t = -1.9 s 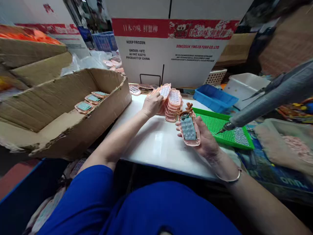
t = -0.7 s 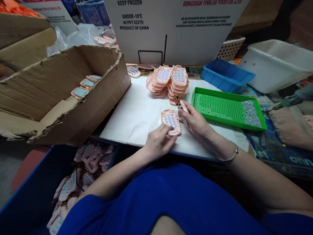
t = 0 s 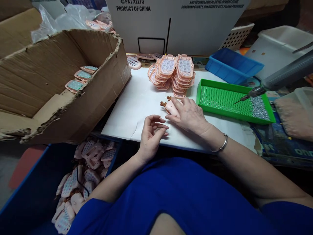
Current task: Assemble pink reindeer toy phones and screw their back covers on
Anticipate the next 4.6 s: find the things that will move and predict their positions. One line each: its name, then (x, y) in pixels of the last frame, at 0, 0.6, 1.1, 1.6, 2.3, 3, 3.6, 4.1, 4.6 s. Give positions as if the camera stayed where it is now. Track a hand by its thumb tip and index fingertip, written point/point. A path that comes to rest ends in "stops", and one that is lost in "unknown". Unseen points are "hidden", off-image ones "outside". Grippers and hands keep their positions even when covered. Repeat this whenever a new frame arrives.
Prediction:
pink reindeer toy phone with brown antlers: (172, 108) (174, 112) (182, 121) (190, 124) (186, 123) (198, 119) (194, 111) (209, 122) (224, 132)
gray electric screwdriver: (286, 75) (286, 75) (286, 75) (286, 75) (286, 75) (286, 75) (286, 75) outside outside
left hand: (166, 129)/(160, 120) (172, 120)/(170, 112) (187, 130)/(182, 110) (194, 139)/(183, 109) (188, 132)/(188, 112) (192, 127)/(192, 113) (197, 110)/(184, 101) (214, 117)/(207, 110) (237, 126)/(223, 119)
right hand: (166, 115)/(171, 98) (169, 118)/(166, 100) (181, 144)/(173, 107) (188, 146)/(187, 108) (179, 143)/(185, 112) (201, 122)/(198, 112) (200, 122)/(197, 114) outside outside/(299, 63)

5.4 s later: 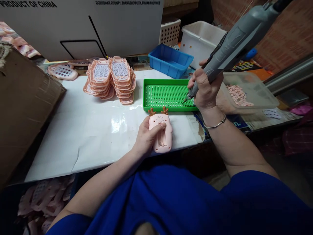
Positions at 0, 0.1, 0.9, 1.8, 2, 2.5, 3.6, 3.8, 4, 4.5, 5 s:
pink reindeer toy phone with brown antlers: (161, 132) (161, 132) (160, 133) (162, 131) (162, 131) (162, 131) (158, 150) (159, 160) (156, 147) (140, 121) (141, 123)
gray electric screwdriver: (232, 46) (234, 42) hidden (230, 44) (224, 49) (222, 53) (243, 32) (235, 42) (228, 47) (217, 55) (217, 43)
left hand: (168, 122)/(160, 119) (167, 123)/(160, 118) (166, 124)/(158, 117) (168, 121)/(160, 117) (168, 121)/(160, 117) (167, 122)/(161, 117) (167, 141)/(164, 133) (166, 162)/(168, 155) (160, 150)/(167, 142) (141, 118)/(142, 114) (139, 119)/(141, 113)
right hand: (198, 67)/(193, 55) (205, 61)/(195, 52) (165, 98)/(174, 91) (197, 61)/(200, 58) (195, 66)/(199, 62) (210, 39)/(210, 43) (204, 53)/(207, 52) (197, 62)/(195, 59) (193, 65)/(195, 65) (200, 50)/(202, 51) (187, 64)/(190, 60)

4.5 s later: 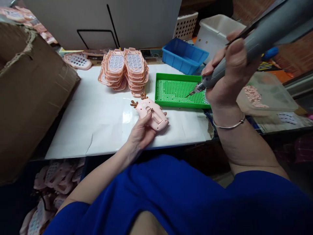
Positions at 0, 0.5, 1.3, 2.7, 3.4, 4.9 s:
pink reindeer toy phone with brown antlers: (152, 114) (152, 116) (151, 115) (153, 115) (152, 115) (136, 117)
gray electric screwdriver: (254, 46) (247, 37) (251, 41) (252, 36) (258, 32) (207, 66)
left hand: (153, 111)/(154, 107) (151, 112)/(153, 106) (150, 112)/(154, 107) (152, 112)/(155, 105) (151, 110)/(155, 105) (124, 111)/(135, 104)
right hand: (229, 42)/(229, 44) (207, 58)/(209, 55) (227, 42)/(223, 44) (214, 55)/(218, 55) (222, 45)/(223, 47) (159, 124)/(148, 80)

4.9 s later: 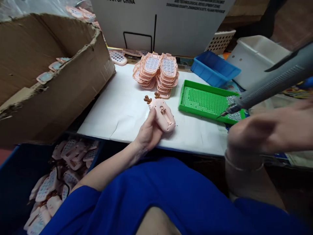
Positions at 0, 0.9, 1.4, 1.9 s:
pink reindeer toy phone with brown antlers: (162, 115) (109, 146) (54, 170) hidden
left hand: (154, 107)/(164, 103) (107, 144)/(111, 130) (58, 159)/(58, 159) (100, 166)/(85, 176)
right hand: (205, 123)/(198, 84) (155, 117)/(156, 118) (154, 121)/(155, 122) (154, 81)/(151, 84)

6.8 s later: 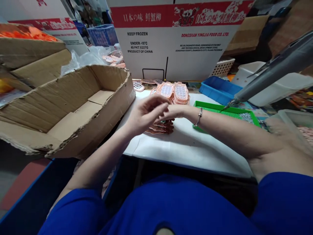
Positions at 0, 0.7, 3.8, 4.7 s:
stack of pink keypad covers: (164, 92) (164, 92) (175, 118) (177, 116)
left hand: (169, 109)/(170, 109) (138, 129)/(125, 114) (176, 116)/(170, 115) (156, 141)/(158, 124)

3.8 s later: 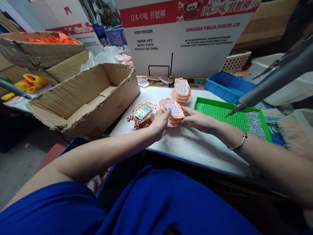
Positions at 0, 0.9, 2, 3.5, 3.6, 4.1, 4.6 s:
second pink reindeer toy phone with brown antlers: hidden (155, 118) (182, 100) (179, 131) (180, 131) (184, 132) (185, 140)
left hand: (170, 109)/(167, 109) (149, 130)/(147, 112) (181, 134)/(178, 124) (177, 136)/(178, 127) (179, 137)/(180, 128) (185, 140)/(189, 132) (180, 146)/(186, 131)
right hand: (181, 124)/(169, 109) (188, 115)/(182, 104) (174, 106)/(181, 93) (175, 145)/(173, 120) (177, 146)/(175, 120) (179, 149)/(186, 123) (188, 134)/(182, 134)

